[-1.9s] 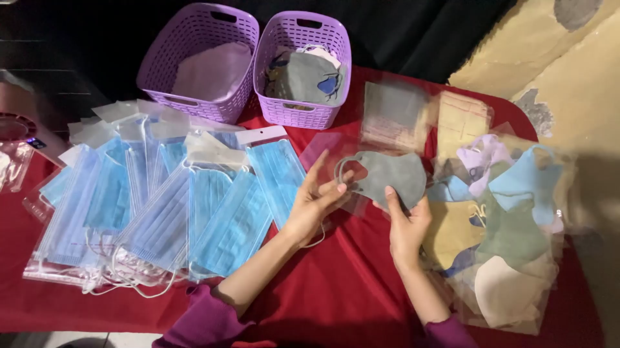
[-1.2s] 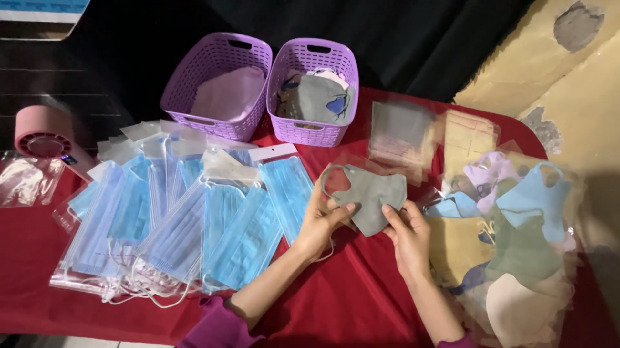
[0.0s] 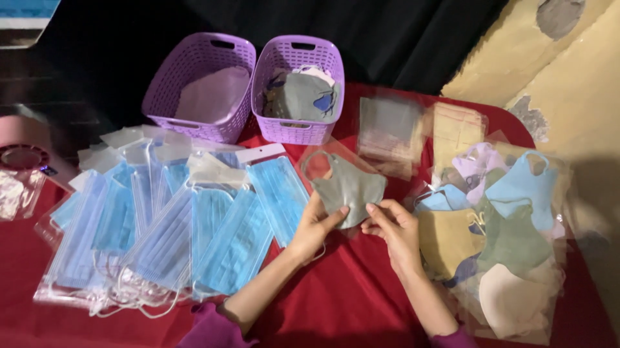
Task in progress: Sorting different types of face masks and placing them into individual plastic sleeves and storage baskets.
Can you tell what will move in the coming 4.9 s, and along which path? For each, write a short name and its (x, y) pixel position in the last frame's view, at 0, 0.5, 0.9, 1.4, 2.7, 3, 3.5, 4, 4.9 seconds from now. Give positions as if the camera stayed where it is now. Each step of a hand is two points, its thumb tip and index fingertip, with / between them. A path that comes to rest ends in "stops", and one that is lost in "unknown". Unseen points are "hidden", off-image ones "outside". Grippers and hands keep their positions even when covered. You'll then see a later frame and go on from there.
gray fabric face mask: (350, 189) (346, 194) (345, 191) (347, 194) (336, 197) (331, 188) (330, 192) (337, 194) (328, 186)
left hand: (348, 206)/(333, 171) (353, 214)/(346, 191) (347, 208)/(339, 185) (345, 200)/(339, 184) (318, 173)/(330, 171) (307, 181)/(307, 156) (309, 181)/(310, 157) (314, 179)/(323, 165) (308, 182)/(319, 186)
right hand: (369, 209)/(373, 209) (369, 205)/(371, 208) (366, 209)/(367, 210) (366, 207)/(366, 210) (344, 210)/(334, 235) (345, 231)/(348, 215) (336, 240)/(334, 215) (321, 236)/(317, 197) (322, 242)/(313, 200)

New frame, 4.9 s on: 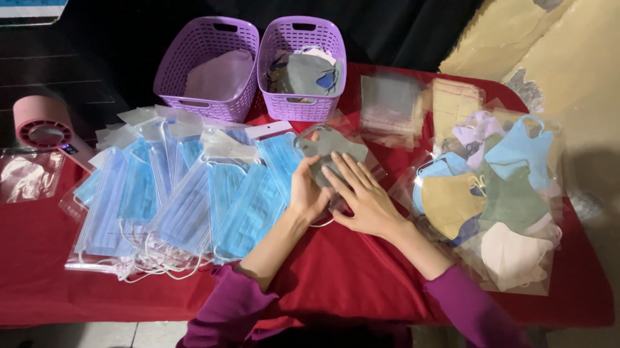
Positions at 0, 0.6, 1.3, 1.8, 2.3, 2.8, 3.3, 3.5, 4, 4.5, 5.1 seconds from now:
gray fabric face mask: (336, 158) (346, 158) (368, 174) (498, 142) (509, 150) stops
clear plastic sleeve: (339, 158) (347, 161) (368, 178) (497, 146) (511, 153) stops
gray fabric face mask: (306, 74) (306, 74) (306, 74) (306, 74) (307, 75) (307, 75) (303, 76) (316, 69) (309, 182) (313, 184) (317, 178)
left hand: (318, 152)/(329, 156) (330, 143)/(341, 145) (359, 179)/(358, 164) (440, 157)/(435, 142) (323, 68)/(333, 60) (296, 74)/(291, 60) (290, 62)/(291, 55) (307, 58)/(307, 44) (309, 163)/(309, 148) (307, 161)/(310, 151) (306, 148)/(309, 144)
right hand: (332, 211)/(323, 169) (390, 168)/(400, 148) (393, 181)/(397, 167) (533, 157)/(547, 144) (403, 193)/(400, 178) (354, 204)/(352, 185) (355, 202)/(353, 183) (355, 203)/(352, 184) (393, 160)/(386, 156) (387, 125)/(389, 112) (407, 111)/(406, 108)

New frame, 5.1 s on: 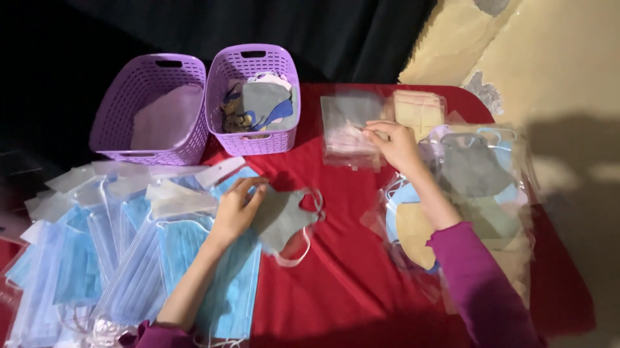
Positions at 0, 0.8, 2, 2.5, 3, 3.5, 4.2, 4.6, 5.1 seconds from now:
gray fabric face mask: (280, 217) (283, 214) (346, 218) (355, 206) (359, 202) (365, 205) (360, 206) stops
clear plastic sleeve: (351, 129) (280, 204) (304, 171) (314, 155) (335, 155) (335, 156) (334, 151) (335, 150) (334, 161)
left hand: (263, 188)/(267, 182) (258, 189)/(259, 169) (291, 162)/(288, 143) (305, 149)/(305, 133) (320, 157)/(324, 141) (327, 160)/(332, 143) (327, 153)/(333, 137) (336, 166)/(339, 142) (344, 185)/(326, 143)
right hand: (367, 133)/(364, 131) (316, 204)/(315, 194) (353, 214)/(366, 185) (368, 206)/(370, 174) (374, 201)/(383, 170) (372, 193)/(390, 174) (371, 199)/(372, 181) (370, 198)/(378, 174) (371, 196)/(382, 175)

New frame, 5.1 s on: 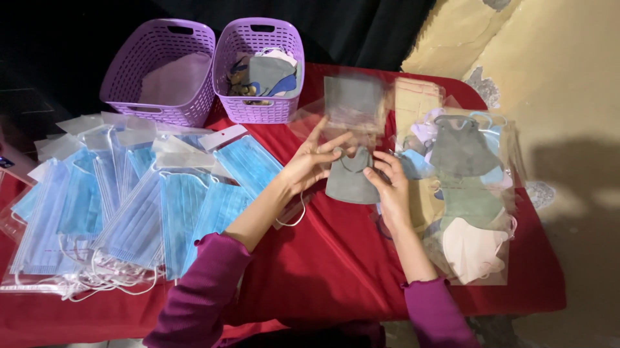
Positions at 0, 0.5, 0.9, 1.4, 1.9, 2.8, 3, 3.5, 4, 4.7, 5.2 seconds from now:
gray fabric face mask: (352, 177) (351, 181) (347, 182) (344, 167) (340, 164) (328, 160) (326, 155) (335, 161) (465, 141) (472, 143) (472, 143)
clear plastic sleeve: (331, 132) (322, 144) (320, 153) (314, 150) (321, 154) (325, 163) (325, 160) (333, 169) (464, 145) (473, 148) (473, 148)
left hand: (339, 154)/(326, 115) (337, 164)/(336, 125) (329, 175)/(327, 138) (320, 164)/(310, 131) (327, 174)/(318, 138) (335, 178)/(333, 164) (329, 172)/(328, 160) (335, 180)/(336, 165) (308, 164)/(318, 149) (253, 74)/(255, 63) (263, 70)/(256, 58)
right hand: (364, 170)/(376, 150) (363, 168)/(368, 148) (360, 163)/(373, 138) (350, 169)/(359, 161) (354, 168)/(357, 164) (353, 172)/(355, 169) (355, 168)/(354, 167) (367, 162)/(369, 153) (497, 149)/(502, 144) (394, 145)/(391, 138) (334, 175)/(332, 164)

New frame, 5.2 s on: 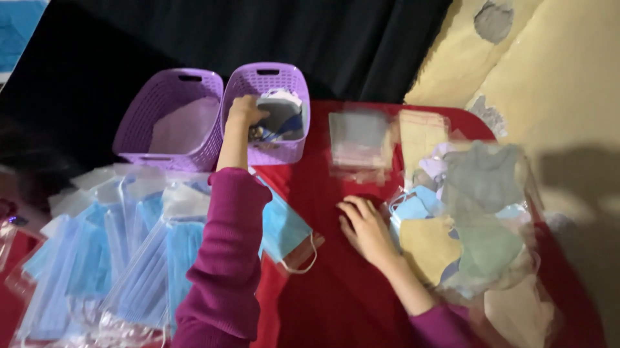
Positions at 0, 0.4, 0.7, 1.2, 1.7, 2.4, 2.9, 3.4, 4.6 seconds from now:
gray fabric face mask: (277, 113) (277, 113) (268, 104) (327, 193) (315, 214) (315, 214) (315, 214) (315, 214) (339, 232)
clear plastic sleeve: hidden hidden hidden hidden hidden (363, 144) (360, 144) (301, 196) (285, 204)
left hand: (267, 111)/(260, 100) (261, 117)/(258, 105) (258, 107)/(248, 98) (318, 197)/(313, 181) (289, 195)/(290, 181) (247, 197)/(255, 189) (272, 203)/(282, 198) (296, 206)/(298, 186) (270, 192)/(267, 176)
right hand: (342, 218)/(339, 206) (340, 218)/(336, 206) (341, 218)/(335, 206) (345, 219)/(346, 211) (405, 187)/(401, 177) (365, 148)/(365, 147) (363, 159)/(364, 155) (349, 202)/(349, 184) (349, 229)/(349, 212)

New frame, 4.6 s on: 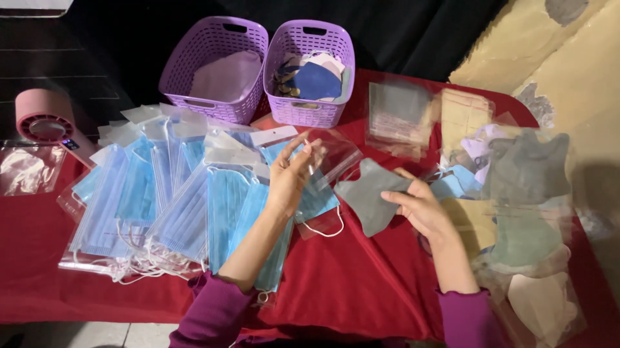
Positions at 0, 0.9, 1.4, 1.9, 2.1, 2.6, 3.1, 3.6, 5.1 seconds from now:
gray fabric face mask: (372, 195) (352, 190) (356, 188) (354, 179) (354, 176) (349, 169) (351, 166) (349, 165) (452, 147)
clear plastic sleeve: (322, 161) (319, 160) (326, 160) (336, 164) (336, 163) (340, 166) (344, 165) (347, 164) (444, 134)
left hand: (309, 147)/(306, 132) (302, 143)/(298, 129) (326, 156)/(321, 136) (331, 166)/(325, 143) (333, 162)/(327, 140) (332, 166)/(329, 148) (341, 173)/(338, 153) (348, 177)/(346, 161) (336, 170)/(338, 153)
right hand: (381, 195)/(383, 179) (358, 193)/(360, 182) (361, 190)/(362, 181) (361, 189)/(363, 175) (361, 191)/(363, 177) (364, 188)/(367, 189) (365, 186)/(367, 188) (368, 184)/(368, 185) (473, 161)/(496, 153)

